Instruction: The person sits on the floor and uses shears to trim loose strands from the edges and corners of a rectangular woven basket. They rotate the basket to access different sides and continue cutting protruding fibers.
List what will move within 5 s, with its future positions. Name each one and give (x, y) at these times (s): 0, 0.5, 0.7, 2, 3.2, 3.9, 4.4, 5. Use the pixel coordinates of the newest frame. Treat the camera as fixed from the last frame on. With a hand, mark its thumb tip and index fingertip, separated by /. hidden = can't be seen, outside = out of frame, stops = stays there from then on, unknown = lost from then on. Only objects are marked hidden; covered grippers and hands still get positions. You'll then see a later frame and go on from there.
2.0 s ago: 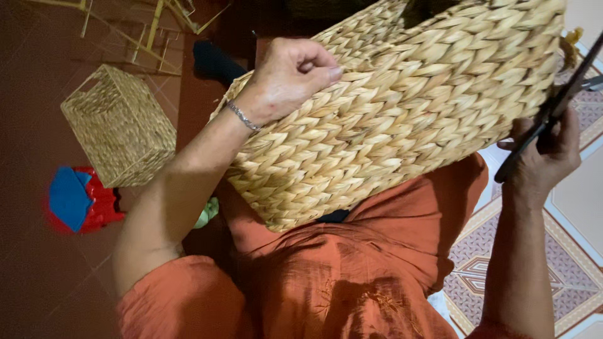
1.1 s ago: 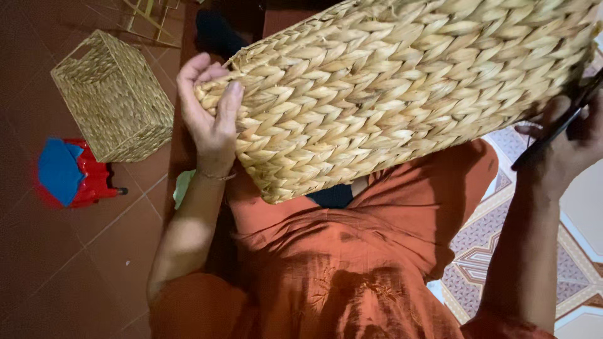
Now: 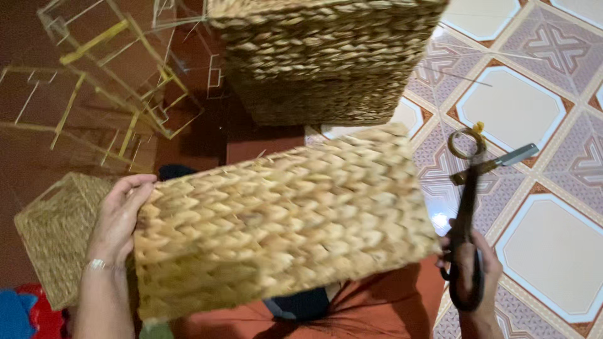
large rectangular woven basket: (287, 224) (280, 194) (287, 199) (289, 176) (303, 156) (308, 179) (305, 190) (304, 185)
black-handled metal shears: (465, 231) (398, 157) (382, 147) (331, 106) (473, 175) (476, 237) (422, 283) (320, 253)
left hand: (148, 183)/(152, 176) (153, 159)/(160, 160) (148, 172)/(155, 174) (150, 168)/(150, 166) (186, 225)/(186, 208) (228, 209)/(218, 199) (261, 223)/(238, 224) (243, 224)/(243, 226)
right hand: (466, 242)/(454, 223) (399, 161)/(396, 149) (372, 145)/(365, 139) (335, 109)/(335, 101) (453, 190)/(444, 172) (449, 245)/(461, 234) (423, 310)/(412, 263) (339, 253)/(307, 252)

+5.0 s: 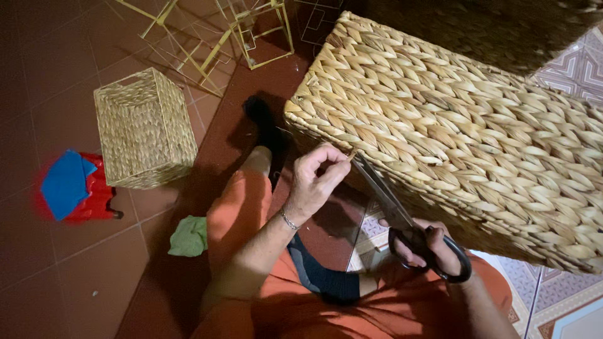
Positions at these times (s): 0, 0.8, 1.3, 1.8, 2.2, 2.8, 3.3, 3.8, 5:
large rectangular woven basket: (452, 141) (450, 140) (446, 137) (450, 136) (478, 123) (478, 123) (479, 120) (466, 114) (451, 120)
black-handled metal shears: (407, 224) (389, 224) (424, 255) (419, 258) (417, 269) (465, 293) (474, 301) (499, 286) (488, 288)
left hand: (345, 163)/(342, 166) (337, 177)/(330, 180) (356, 163)/(349, 156) (358, 165)/(362, 152) (344, 145)/(346, 137) (343, 145)/(345, 138) (446, 188)/(462, 161) (453, 188)/(473, 157) (459, 188)/(469, 159)
right hand: (441, 229)/(384, 220) (401, 237)/(388, 234) (439, 271)/(413, 250) (439, 278)/(411, 251) (428, 280)/(412, 256) (486, 318)/(447, 280) (458, 325)/(491, 286) (484, 304)/(514, 273) (472, 302)/(506, 269)

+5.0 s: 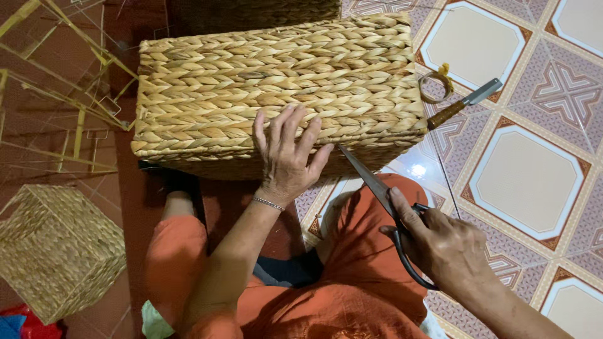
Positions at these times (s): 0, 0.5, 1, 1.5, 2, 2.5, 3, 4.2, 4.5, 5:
large rectangular woven basket: (280, 96) (280, 94) (279, 101) (296, 93) (294, 100) (301, 102) (300, 90) (273, 89) stops
black-handled metal shears: (393, 215) (398, 211) (389, 209) (430, 199) (491, 140) (458, 123) (443, 116) (211, 118) (273, 109) (303, 104)
left hand: (330, 145)/(319, 119) (333, 149)/(321, 118) (330, 144)/(319, 118) (339, 137)/(326, 109) (122, 147)/(111, 137) (154, 120)/(151, 121) (138, 111)/(143, 114) (128, 103)/(123, 110) (121, 106)/(120, 108) (168, 123)/(161, 128)
right hand: (390, 232)/(395, 192) (393, 234)/(402, 191) (387, 225)/(392, 182) (424, 216)/(428, 190) (500, 137)/(485, 132) (459, 133)/(449, 120) (425, 146)/(446, 118) (229, 128)/(207, 93) (309, 115)/(292, 84) (313, 130)/(316, 85)

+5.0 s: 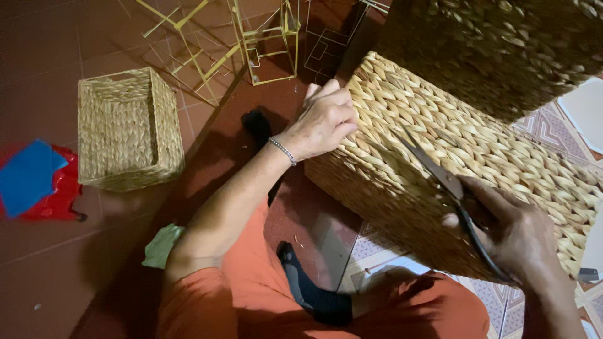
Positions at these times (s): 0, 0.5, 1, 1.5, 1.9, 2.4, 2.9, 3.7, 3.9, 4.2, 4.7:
large rectangular woven basket: (452, 168) (459, 172) (460, 173) (457, 171) (452, 173) (447, 174) (430, 178) (430, 178) (430, 178) (430, 178) (437, 177)
black-handled metal shears: (454, 193) (409, 185) (405, 186) (409, 184) (410, 167) (386, 155) (432, 218) (382, 216) (390, 230) (427, 267) (590, 291)
left hand: (356, 129)/(348, 129) (358, 127)/(348, 129) (358, 125)/(346, 127) (315, 79)/(323, 67) (354, 99)/(348, 105) (351, 101)/(345, 105) (307, 141)/(304, 123) (311, 160)/(307, 163) (293, 140)/(292, 152) (288, 143)/(277, 123) (293, 117)/(302, 110)
right hand: (451, 219)/(473, 187) (431, 200)/(415, 168) (406, 205)/(412, 162) (425, 199)/(421, 163) (422, 191)/(425, 150) (407, 159)/(412, 153) (436, 231)/(429, 206) (385, 215)/(393, 238) (390, 239)/(380, 227) (430, 295)/(424, 253) (561, 292)/(565, 287)

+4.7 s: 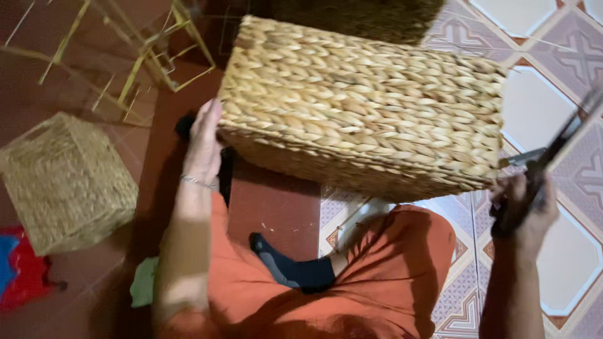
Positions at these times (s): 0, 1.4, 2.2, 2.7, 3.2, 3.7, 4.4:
large rectangular woven basket: (363, 111) (363, 157) (340, 130) (339, 133) (322, 143) (324, 163) (333, 180)
black-handled metal shears: (542, 165) (520, 196) (482, 167) (469, 181) (436, 207) (444, 224) (435, 289)
left hand: (214, 102)/(225, 92) (226, 132)/(213, 116) (230, 152)/(220, 130) (178, 147)/(209, 132) (187, 161)/(191, 150) (173, 180)/(186, 170) (305, 216)/(307, 214)
right hand: (518, 176)/(522, 169) (493, 207)/(505, 191) (488, 182)/(470, 175) (459, 190)/(451, 196) (417, 226)/(423, 210) (429, 237)/(433, 224) (439, 323)/(432, 268)

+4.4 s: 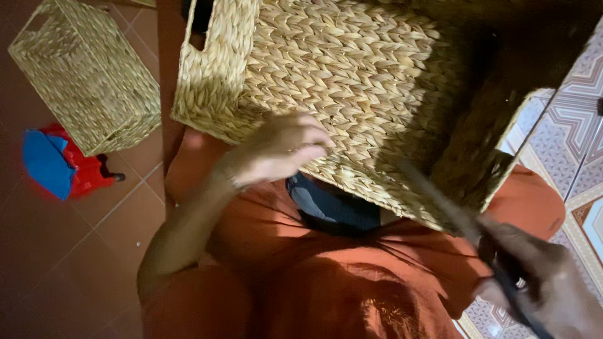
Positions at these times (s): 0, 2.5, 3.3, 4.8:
large rectangular woven basket: (363, 99) (336, 111) (356, 111) (341, 89)
black-handled metal shears: (481, 245) (593, 167) (453, 271) (513, 210)
left hand: (322, 150)/(325, 147) (358, 182)/(354, 185) (352, 180)/(354, 180) (341, 133)/(355, 119)
right hand: (473, 285)/(484, 216) (564, 301)/(572, 258) (480, 311)/(477, 255) (496, 238)/(500, 189)

